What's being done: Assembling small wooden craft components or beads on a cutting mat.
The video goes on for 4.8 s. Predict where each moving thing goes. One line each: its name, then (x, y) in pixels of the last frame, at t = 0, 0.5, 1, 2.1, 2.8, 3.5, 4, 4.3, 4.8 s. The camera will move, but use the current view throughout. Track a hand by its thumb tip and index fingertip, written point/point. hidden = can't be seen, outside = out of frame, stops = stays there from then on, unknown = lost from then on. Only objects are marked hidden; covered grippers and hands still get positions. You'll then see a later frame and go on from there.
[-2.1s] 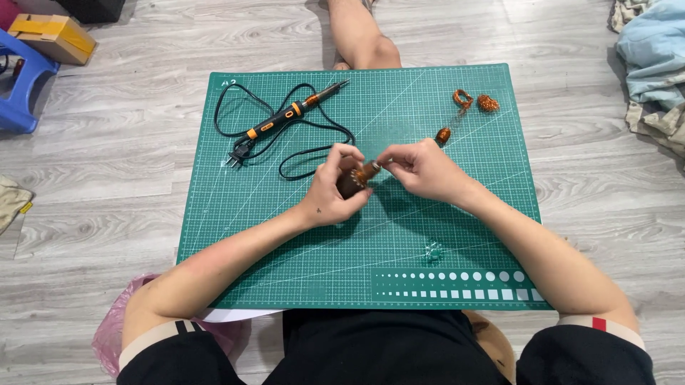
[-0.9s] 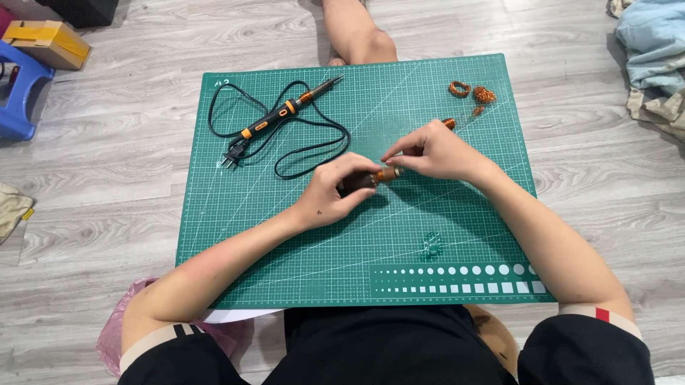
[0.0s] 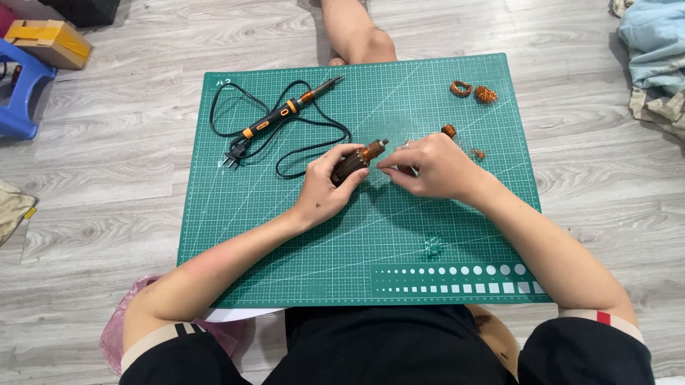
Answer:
dark motor rotor with copper windings: (356, 161) (370, 179) (354, 159) (357, 165) (364, 177) (353, 166) (338, 160) (339, 168) (341, 171)
small copper wire spool: (448, 132) (449, 135) (449, 138) hidden hidden hidden (403, 186) stops
tiny copper wire tangle: (478, 154) hidden hidden hidden hidden hidden (379, 168) stops
left hand: (366, 170)/(367, 147) (373, 189)/(379, 167) (364, 169)/(361, 147) (365, 174)/(367, 151) (371, 186)/(373, 161) (371, 173)/(369, 159) (352, 160)/(352, 156) (359, 168)/(356, 168) (359, 170)/(356, 171)

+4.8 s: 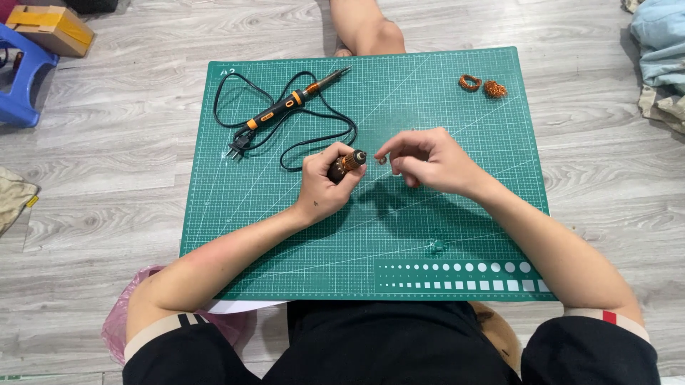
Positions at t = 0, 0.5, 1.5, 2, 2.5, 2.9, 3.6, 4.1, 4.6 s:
small copper wire spool: (411, 181) (411, 181) (409, 177) (408, 175) hidden hidden hidden (417, 167) (417, 157)
tiny copper wire tangle: (381, 160) (379, 155) (381, 162) (380, 153) (377, 178) (383, 181) (377, 177) hidden hidden
left hand: (365, 163)/(361, 165) (359, 160)/(359, 163) (366, 167)/(364, 166) (363, 161)/(363, 162) (371, 169)/(369, 169) (366, 168)/(362, 170) (372, 179)/(371, 174) (371, 175)/(369, 171) (366, 171)/(365, 169)
right hand: (401, 161)/(379, 159) (401, 157)/(408, 162) (387, 164)/(379, 157) (387, 155)/(380, 146) (383, 176)/(376, 174) (386, 176)/(382, 183) (384, 190)/(378, 178) (395, 189)/(390, 184) (407, 140)/(398, 133)

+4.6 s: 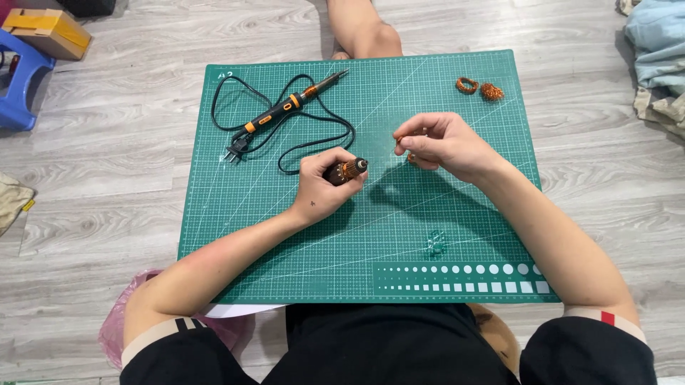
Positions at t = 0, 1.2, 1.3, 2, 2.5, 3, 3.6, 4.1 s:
dark motor rotor with copper windings: (346, 171) (337, 159) (334, 155) (324, 146) (317, 137) (319, 141) (314, 133) (316, 135)
small copper wire spool: (413, 159) (424, 151) (427, 159) (441, 152) hidden hidden hidden hidden
left hand: (363, 174)/(362, 172) (355, 158)/(351, 155) (352, 155)/(349, 151) (341, 144)/(339, 141) (334, 137)/(331, 133) stops
right hand: (403, 142)/(395, 136) (416, 124)/(409, 120) (420, 129)/(415, 129) (426, 125)/(416, 119) (420, 178)/(415, 182) (435, 161)/(417, 147) (426, 173)/(423, 180) (451, 143)/(439, 136)

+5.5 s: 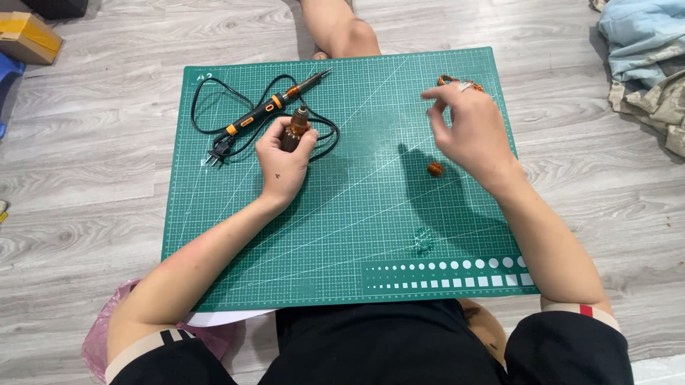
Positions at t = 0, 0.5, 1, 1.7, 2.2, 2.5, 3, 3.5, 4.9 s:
dark motor rotor with copper windings: (294, 128) (293, 125) (331, 160) (341, 168) (355, 188) (353, 179) (347, 157) (365, 177) (358, 174)
small copper wire spool: (436, 169) (431, 143) (435, 147) (440, 151) hidden hidden hidden hidden hidden
left hand: (312, 131)/(308, 127) (310, 131)/(307, 128) (342, 167)/(343, 156) (353, 176)/(355, 164) (354, 198)/(365, 178) (364, 187)/(367, 165) (356, 164)/(358, 143) (370, 186)/(377, 165) (364, 184)/(366, 163)
right hand: (435, 106)/(423, 97) (478, 64)/(474, 53) (424, 110)/(413, 107) (371, 166)/(361, 166) (372, 151)/(375, 154) (370, 159)/(373, 161) (380, 156)/(378, 158) stops

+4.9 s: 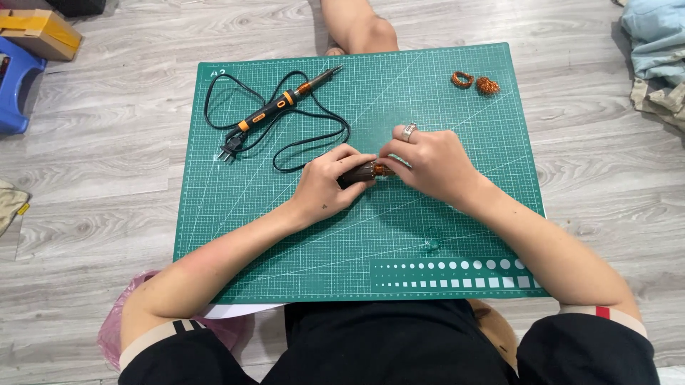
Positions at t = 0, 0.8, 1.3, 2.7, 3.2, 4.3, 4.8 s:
dark motor rotor with copper windings: (366, 171) (351, 151) (353, 156) (346, 145) (344, 148) (356, 158) (349, 150)
left hand: (371, 181)/(374, 160) (364, 161)/(361, 138) (365, 165)/(365, 142) (354, 153)/(356, 139) (356, 151)/(359, 147) (369, 168)/(361, 149) (361, 153)/(352, 142)
right hand: (384, 155)/(388, 153) (382, 158)/(375, 159) (390, 157)/(384, 158) (381, 162)/(372, 163) (386, 157)/(379, 160) stops

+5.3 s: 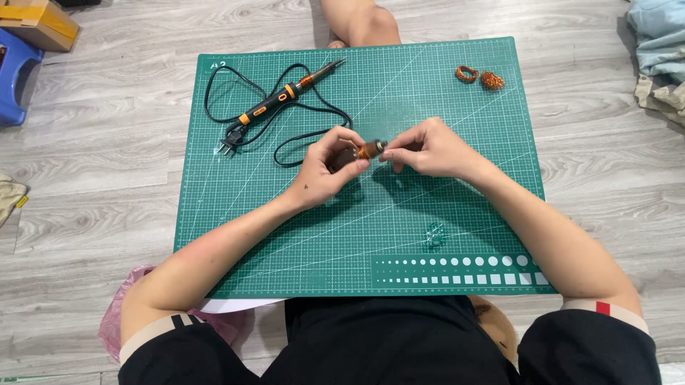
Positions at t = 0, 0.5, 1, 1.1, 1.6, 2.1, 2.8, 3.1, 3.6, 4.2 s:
dark motor rotor with copper windings: (356, 154) (371, 175) (364, 170) (362, 165) (351, 142) (360, 164) (370, 177) (368, 177) (368, 168) (371, 164)
left hand: (369, 162)/(365, 145) (375, 187)/(377, 146) (376, 176)/(380, 155) (372, 172)/(376, 150) (358, 147)/(356, 131) (368, 175)/(369, 156) (375, 188)/(377, 161) (377, 186)/(379, 165) (371, 175)/(377, 153) (372, 173)/(376, 152)
right hand: (392, 153)/(385, 160) (383, 141)/(393, 145) (379, 147)/(397, 157) (380, 148)/(397, 156) (381, 156)/(386, 157) (395, 153)/(394, 153) (377, 151)/(388, 155) (379, 151)/(383, 157) (390, 135)/(392, 147) (431, 113)/(407, 112)

